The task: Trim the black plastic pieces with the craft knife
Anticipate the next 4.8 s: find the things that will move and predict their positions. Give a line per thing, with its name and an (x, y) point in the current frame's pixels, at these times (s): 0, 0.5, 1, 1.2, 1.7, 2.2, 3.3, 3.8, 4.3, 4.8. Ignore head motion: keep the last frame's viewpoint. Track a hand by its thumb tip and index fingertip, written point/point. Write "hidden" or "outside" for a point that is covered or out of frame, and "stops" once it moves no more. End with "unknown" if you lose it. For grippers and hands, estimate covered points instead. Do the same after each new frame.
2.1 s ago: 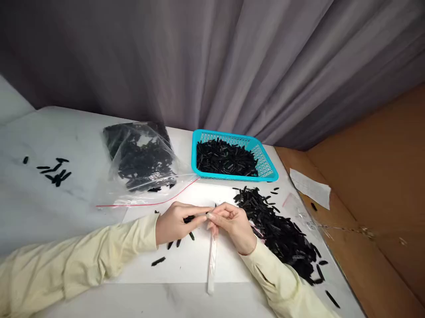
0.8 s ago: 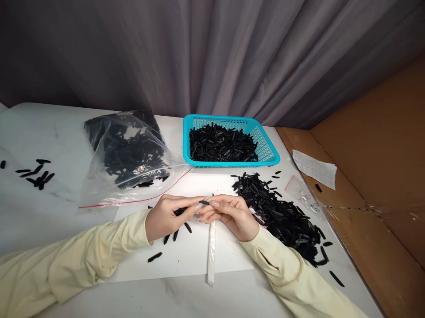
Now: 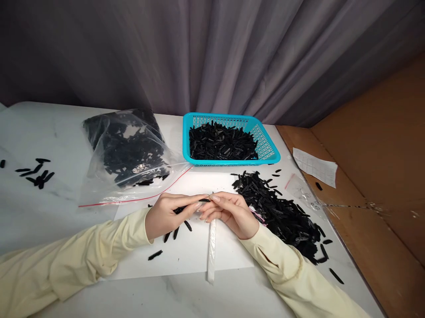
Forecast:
left hand: (197, 204)/(210, 198) (198, 205)/(208, 195) (199, 204)/(209, 195) (198, 205)/(209, 195) (197, 205)/(208, 194) (197, 206)/(209, 196) (198, 204)/(202, 175) (191, 212)/(201, 176) (201, 210)/(209, 189) (198, 205)/(209, 195)
right hand: (214, 197)/(205, 202) (212, 201)/(206, 200) (212, 200)/(207, 201) (213, 201)/(207, 200) (212, 203)/(206, 200) (213, 201)/(205, 201) (231, 158)/(229, 147) (186, 210)/(179, 212) (201, 203)/(199, 196) (209, 200)/(208, 198)

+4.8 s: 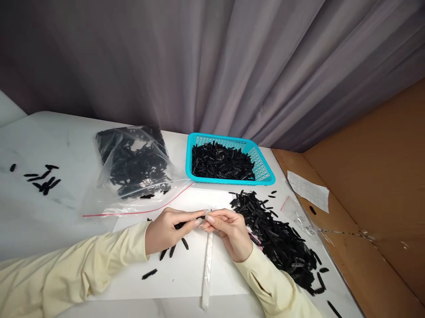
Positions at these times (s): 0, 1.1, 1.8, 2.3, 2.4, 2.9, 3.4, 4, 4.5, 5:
handful of black plastic pieces: (180, 225) (177, 224) (177, 220) (177, 218) (177, 217) (177, 215) (180, 222) stops
black plastic piece: hidden hidden hidden (184, 220) (184, 220) (198, 218) (201, 217) (204, 215) stops
left hand: (197, 222)/(208, 212) (194, 220)/(206, 208) (192, 213)/(202, 197) (192, 202)/(202, 198) (192, 201)/(202, 198) (195, 208)/(203, 209) (197, 219)/(207, 210) (197, 218)/(205, 210) (195, 217)/(204, 206) (196, 218)/(205, 215)
right hand: (207, 217)/(207, 215) (210, 219)/(210, 213) (232, 176)/(229, 176) (212, 192)/(208, 194) (189, 224)/(191, 215) (201, 222)/(201, 222) (201, 226)/(201, 219) (210, 211)/(210, 218) (210, 214)/(204, 209) (210, 218)/(201, 211)

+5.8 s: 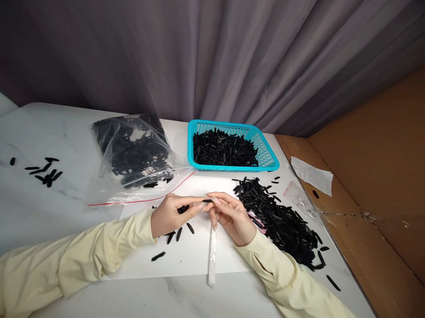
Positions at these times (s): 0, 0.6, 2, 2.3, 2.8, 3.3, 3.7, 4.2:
black plastic piece: hidden hidden hidden hidden (207, 210) (208, 210) (218, 209) (215, 206)
left hand: (200, 205)/(208, 201) (200, 206)/(209, 201) (203, 223)/(209, 196) (204, 221)/(212, 194) (205, 213)/(213, 205) stops
right hand: (215, 200)/(208, 195) (215, 202)/(209, 199) (191, 214)/(191, 221) (198, 209)/(200, 215) (213, 209)/(212, 210) (212, 217)/(212, 209) (211, 216)/(214, 213) (215, 209)/(208, 202)

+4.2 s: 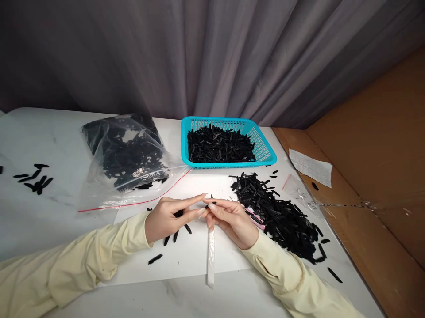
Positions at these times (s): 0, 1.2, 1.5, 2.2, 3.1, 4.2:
left hand: (199, 210)/(209, 194) (195, 208)/(209, 197) (196, 210)/(207, 204) (197, 210)/(209, 203) (193, 209)/(198, 181) (198, 208)/(204, 204)
right hand: (210, 208)/(203, 201) (212, 209)/(204, 206) (212, 209)/(206, 211) (213, 203)/(207, 208) (190, 205)/(175, 211) (209, 202)/(211, 200)

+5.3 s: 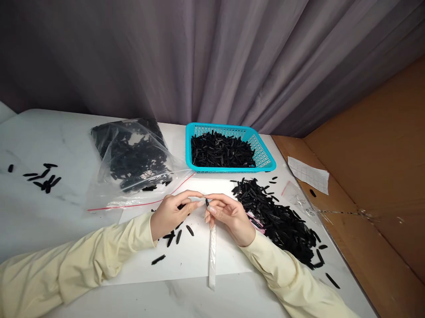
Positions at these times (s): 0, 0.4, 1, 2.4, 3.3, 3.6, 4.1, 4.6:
left hand: (200, 202)/(203, 199) (200, 207)/(207, 202) (199, 207)/(209, 201) (193, 186)/(203, 186) (203, 211)/(207, 214) (202, 212)/(206, 215) (202, 211)/(205, 218) (202, 213)/(203, 219)
right hand: (209, 209)/(207, 198) (213, 203)/(216, 207) (214, 206)/(214, 203) (208, 181)/(209, 175) (211, 219)/(213, 223) stops

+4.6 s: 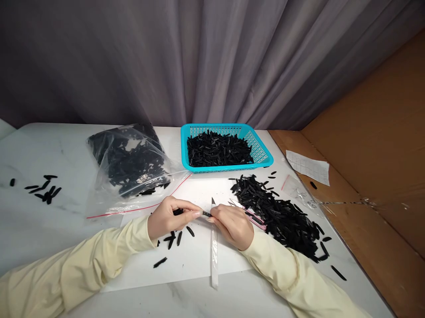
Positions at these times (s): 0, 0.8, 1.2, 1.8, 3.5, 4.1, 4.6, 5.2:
handful of black plastic pieces: (177, 211) (177, 212) (178, 211) (178, 210) (175, 222) (180, 217) (178, 214) (176, 211)
black plastic piece: hidden hidden hidden hidden hidden (194, 209) (199, 204) (210, 197)
left hand: (200, 213)/(202, 219) (201, 216)/(202, 221) (201, 216)/(203, 220) (201, 214)/(200, 221) (190, 187)/(186, 216) (198, 194)/(209, 205) (198, 197)/(206, 199) (195, 196)/(203, 197)
right hand: (212, 218)/(210, 221) (211, 219)/(208, 221) (211, 219)/(209, 222) (211, 218)/(209, 222) (185, 212)/(179, 218) (201, 208)/(197, 208) (205, 206)/(201, 204) (212, 195)/(207, 188)

